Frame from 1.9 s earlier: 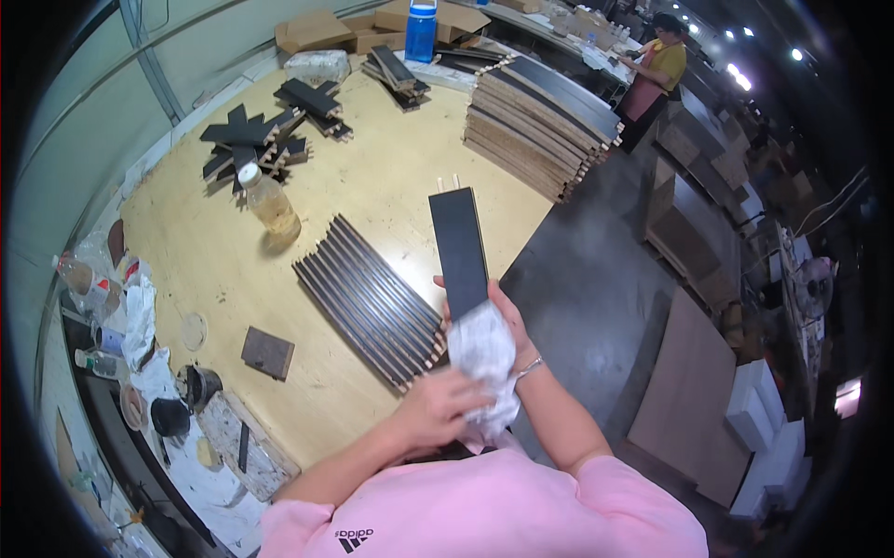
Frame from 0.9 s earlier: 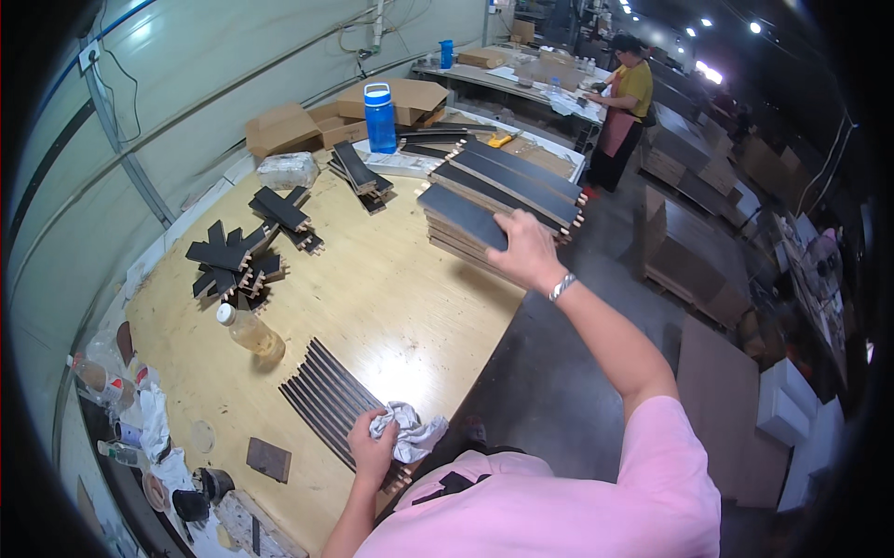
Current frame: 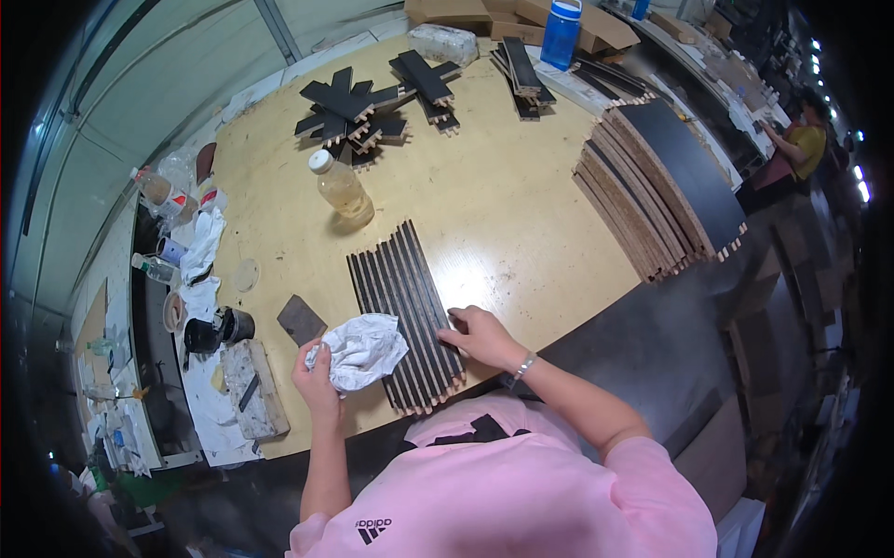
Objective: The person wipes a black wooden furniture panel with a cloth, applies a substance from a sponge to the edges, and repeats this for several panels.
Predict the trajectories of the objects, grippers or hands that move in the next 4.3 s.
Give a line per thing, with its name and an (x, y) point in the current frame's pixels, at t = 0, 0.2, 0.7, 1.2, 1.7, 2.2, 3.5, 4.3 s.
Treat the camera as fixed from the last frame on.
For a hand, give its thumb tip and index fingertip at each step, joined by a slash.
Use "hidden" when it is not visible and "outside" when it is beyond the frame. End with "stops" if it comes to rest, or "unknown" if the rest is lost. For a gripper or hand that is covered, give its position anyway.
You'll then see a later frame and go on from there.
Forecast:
white cloth: (362, 350) (355, 360) (452, 286) (523, 319) (423, 286) (537, 389) (397, 318) (431, 345)
black wooden panel with dowels: (436, 297) (442, 293) (463, 297) (488, 302) (491, 353) (505, 298) (424, 320) (444, 333)
left hand: (326, 346)/(328, 340) (316, 356)/(319, 351) (451, 297)/(443, 260) (481, 368)/(496, 330) (426, 323)/(426, 288) (479, 418)/(507, 407) (405, 290)/(408, 269) (456, 338)/(444, 318)
right hand: (444, 329)/(455, 316) (451, 316)/(452, 321) (511, 304)/(483, 295) (533, 311)/(499, 302) (524, 359)/(488, 352) (547, 306)/(511, 299) (492, 350)/(458, 331) (476, 365)/(493, 320)

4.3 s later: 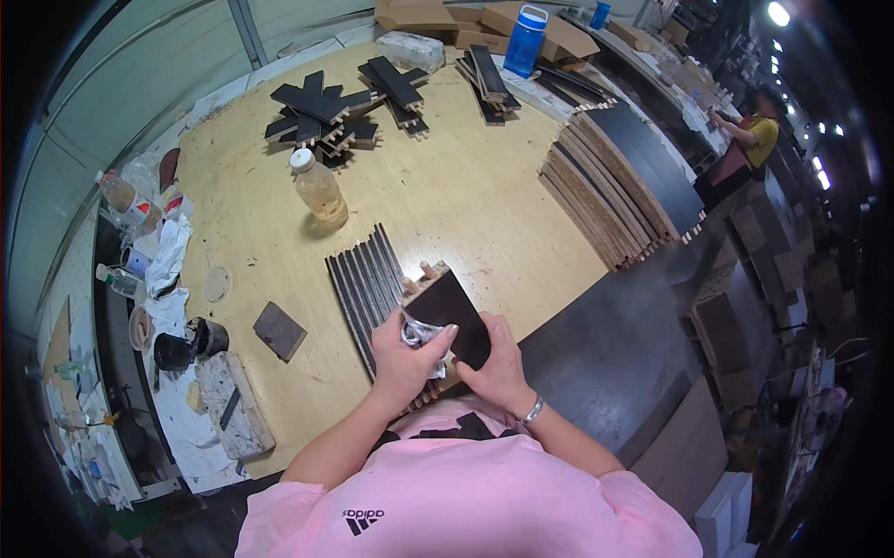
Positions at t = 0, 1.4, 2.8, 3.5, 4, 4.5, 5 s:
white cloth: (425, 339) (413, 268) (506, 356) (384, 347) (354, 333) (360, 337) (366, 336)
black wooden panel with dowels: (451, 318) (445, 275) (507, 268) (407, 315) (362, 288) (362, 290) (371, 290)
left hand: (450, 329)/(434, 312) (438, 258)/(428, 254) (470, 383)/(504, 367) (400, 310)/(398, 308) (355, 291)/(355, 285) (364, 293)/(361, 292) (373, 292)/(366, 307)
right hand: (465, 358)/(479, 311) (447, 340)/(469, 280) (539, 245)/(490, 262) (463, 316)/(439, 338) (467, 370)/(445, 330) (464, 374)/(447, 332) (463, 383)/(453, 337)

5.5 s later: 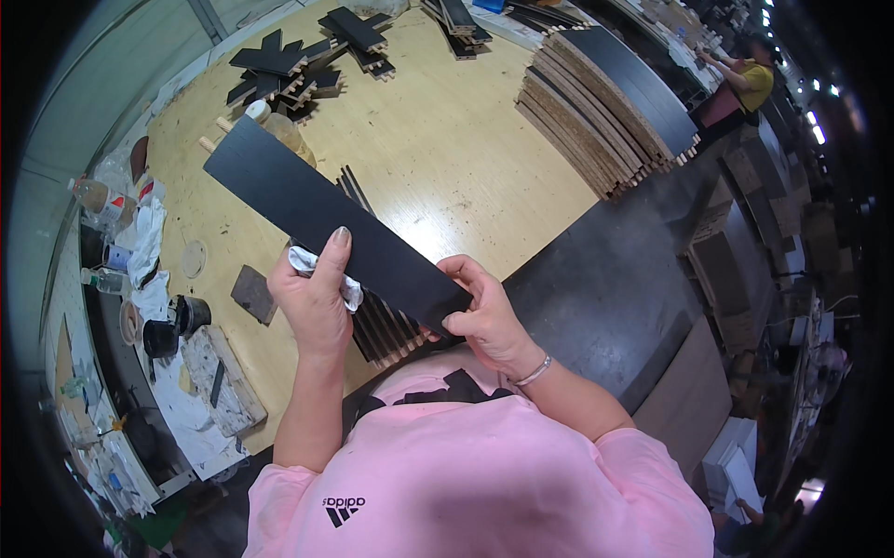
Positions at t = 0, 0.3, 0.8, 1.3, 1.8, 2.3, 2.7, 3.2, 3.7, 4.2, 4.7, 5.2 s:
white cloth: (335, 282) (337, 282) (347, 276) (361, 262) (465, 336) (314, 165) (461, 298) (318, 203) (323, 216) stops
black wooden panel with dowels: (337, 229) (340, 230) (384, 251) (404, 240) (467, 185) (408, 272) (442, 250) (446, 263) (409, 269) (342, 294) (363, 292) (407, 266)
yellow sponge: (186, 378) (186, 378) (186, 378) (186, 378) (186, 378) (186, 378) (186, 378) (186, 378) (186, 378) (183, 381) (241, 277) (298, 243)
left hand: (339, 231)/(333, 253) (342, 229)/(339, 241) (354, 226)/(363, 219) (387, 233)/(391, 227) (441, 347)/(469, 331) (334, 185)/(339, 161) (448, 320)/(468, 304) (346, 211)/(334, 185) (239, 321)/(229, 311) (191, 384)/(178, 385) (271, 297)/(224, 271) (323, 269)/(284, 236)
right hand: (446, 327)/(433, 275) (453, 326)/(435, 276) (490, 352)/(397, 302) (450, 268)/(398, 286) (499, 193)/(450, 212) (459, 287)/(422, 327) (497, 271)/(452, 292) (496, 278)/(448, 318) (456, 287)/(426, 316) (369, 327)/(362, 325) (397, 335)/(388, 332) (437, 306)/(421, 308)

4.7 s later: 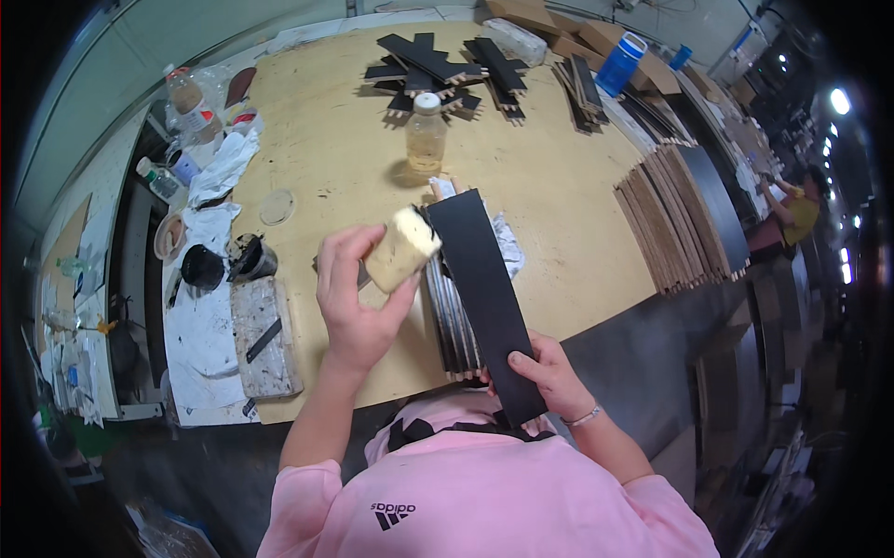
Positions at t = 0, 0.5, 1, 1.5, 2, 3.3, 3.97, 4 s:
black wooden panel with dowels: (487, 307) (529, 298) (540, 279) (558, 264) (585, 252) (525, 297) (510, 313) (511, 313)
yellow sponge: (401, 250) (471, 243) (504, 222) (530, 260) (542, 316) (512, 234) (476, 201) (453, 183)
left hand: (409, 280)/(382, 235) (471, 274)/(460, 231) (499, 257)/(495, 212) (521, 297)/(525, 254) (529, 344)/(542, 306) (506, 268)/(515, 232) (479, 247)/(481, 214) (455, 216)/(451, 185)
right hand: (511, 353)/(493, 349) (548, 338)/(525, 337) (565, 311)/(537, 314) (577, 288)/(551, 294) (599, 266)/(574, 274) (534, 359)/(523, 324) (531, 377)/(513, 341) (532, 378)/(513, 341)

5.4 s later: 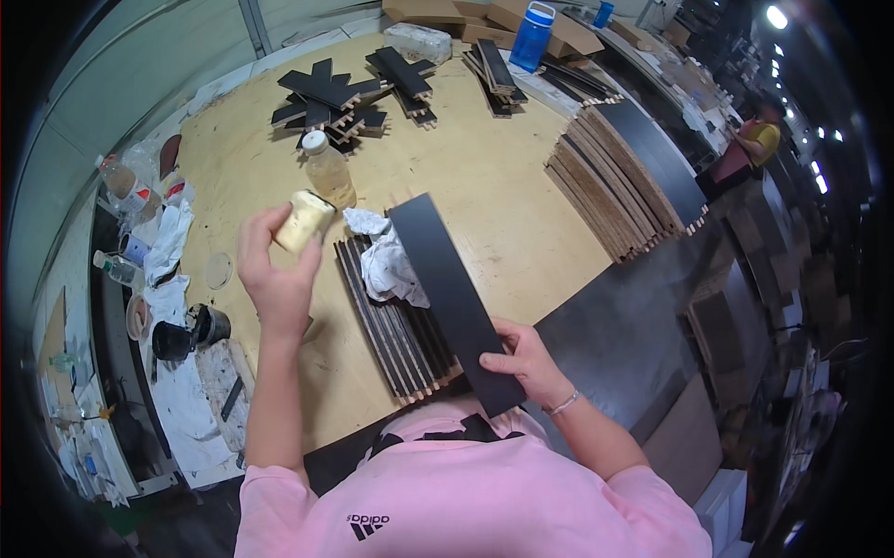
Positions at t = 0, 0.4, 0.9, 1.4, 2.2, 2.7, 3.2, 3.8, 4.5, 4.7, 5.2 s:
white cloth: (390, 261) (390, 261) (390, 261) (390, 261) (390, 261) (409, 249) (549, 355) (498, 323) (481, 322) (440, 325) (483, 333)
black wooden panel with dowels: (460, 304) (450, 322) (490, 287) (474, 314) (431, 322) (496, 302) (479, 301) (472, 336) (567, 267) stops
yellow sponge: (303, 222) (332, 207) (527, 403) (471, 314) (186, 400) (200, 410) stops
left hand: (329, 248)/(302, 220) (344, 239)/(327, 206) (510, 412)/(521, 382) (458, 331)/(455, 293) (196, 390)/(179, 385) (424, 275)/(408, 239) (525, 346)/(534, 335) (491, 323)/(483, 317) (483, 300)/(460, 314) (437, 281)/(433, 300) (492, 327)/(486, 322)
right hand: (478, 363)/(465, 334) (488, 377)/(468, 340) (496, 314)/(465, 318) (484, 344)/(464, 365) (462, 350)/(444, 367) (502, 335)/(487, 345) (505, 332)/(489, 353) (503, 352)/(494, 376) (569, 260)/(551, 258) (584, 254)/(566, 263) (580, 251)/(564, 274)

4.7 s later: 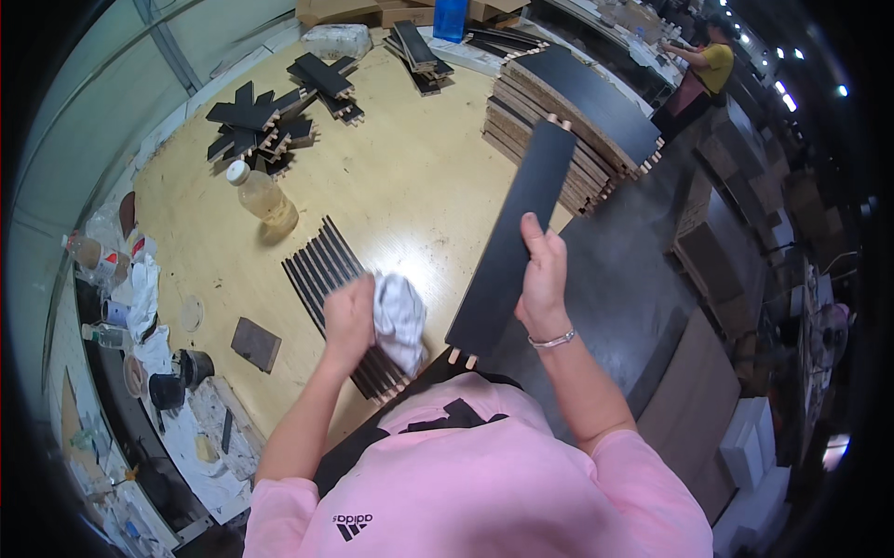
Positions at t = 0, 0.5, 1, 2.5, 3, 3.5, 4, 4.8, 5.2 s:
white cloth: (398, 318) (441, 318) (356, 189) (364, 295) (296, 322) (359, 257) (439, 275) (467, 276) (472, 288)
black wooden panel with dowels: (513, 240) (517, 238) (449, 313) (600, 87) (598, 102) stops
black wooden panel with dowels: (363, 273) (363, 273) (363, 273) (363, 273) (375, 280) (425, 274) (465, 246) (440, 239) (418, 270)
left hand: (382, 276)/(385, 295) (444, 312)/(442, 307) (344, 165)/(347, 171) (367, 297)/(358, 283) (283, 322)/(279, 314) (363, 265)/(355, 242) (427, 330)/(444, 301) (438, 316)/(454, 293) (420, 316)/(436, 288)
right hand: (525, 219)/(509, 232) (522, 216)/(512, 243) (454, 308)/(461, 325) (588, 84)/(581, 80) (388, 309)/(395, 300) (459, 287)/(433, 285) (498, 264)/(464, 259) (482, 256)/(450, 258) (466, 291)/(436, 287)

